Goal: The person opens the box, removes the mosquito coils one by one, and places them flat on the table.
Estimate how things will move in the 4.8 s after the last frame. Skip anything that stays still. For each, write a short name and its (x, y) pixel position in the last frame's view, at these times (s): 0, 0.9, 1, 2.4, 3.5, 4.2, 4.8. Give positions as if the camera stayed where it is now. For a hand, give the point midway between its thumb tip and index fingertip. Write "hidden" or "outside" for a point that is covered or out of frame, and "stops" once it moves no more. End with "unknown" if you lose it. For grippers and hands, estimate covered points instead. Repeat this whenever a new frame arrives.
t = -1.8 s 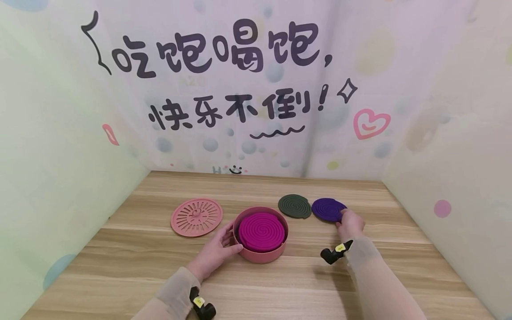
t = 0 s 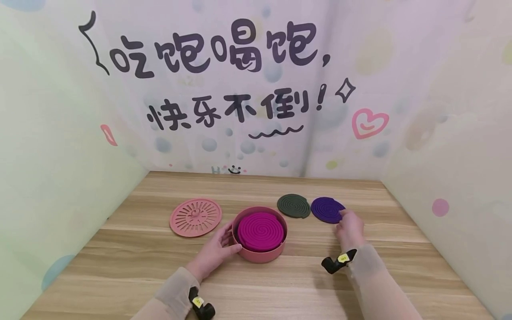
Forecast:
right hand: (342, 211) (301, 207) (291, 208) (270, 215) stops

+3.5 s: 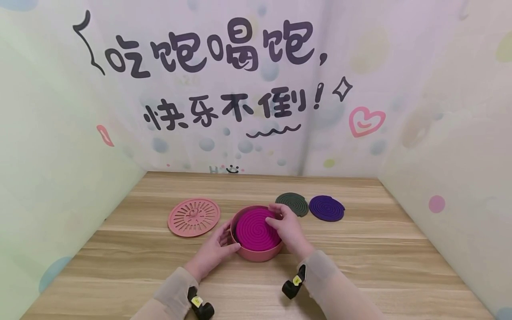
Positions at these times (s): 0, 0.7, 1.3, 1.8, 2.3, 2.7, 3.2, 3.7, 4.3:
magenta mosquito coil: (258, 228) (258, 228) (258, 228) (258, 228) (257, 228) (259, 227) (259, 227) (260, 224) (284, 212)
right hand: (268, 211) (268, 211) (267, 213) (265, 215) (267, 214) (267, 215) (268, 215) (270, 214) (295, 204)

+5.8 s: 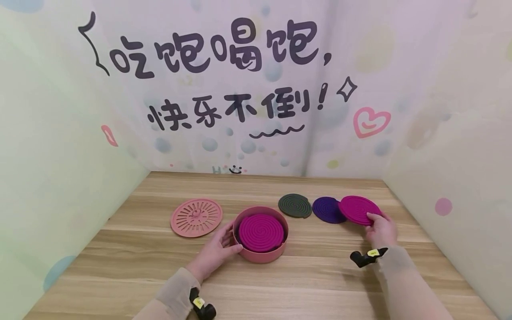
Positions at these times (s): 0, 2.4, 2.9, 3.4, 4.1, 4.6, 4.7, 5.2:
magenta mosquito coil: (359, 210) hidden (370, 215) stops

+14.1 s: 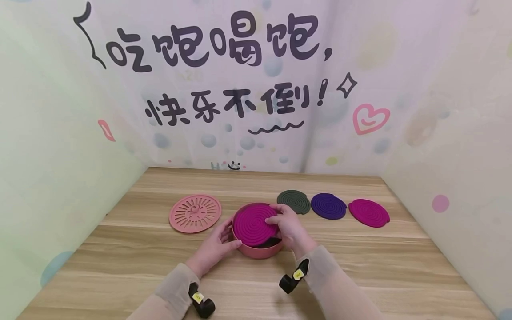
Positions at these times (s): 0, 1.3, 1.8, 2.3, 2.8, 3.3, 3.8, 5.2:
magenta mosquito coil: (255, 224) (285, 212) (306, 210) (316, 215) (314, 224) (311, 230) stops
right hand: (266, 213) (296, 204) (316, 203) (327, 209) (325, 217) (322, 223) (322, 225) (332, 223)

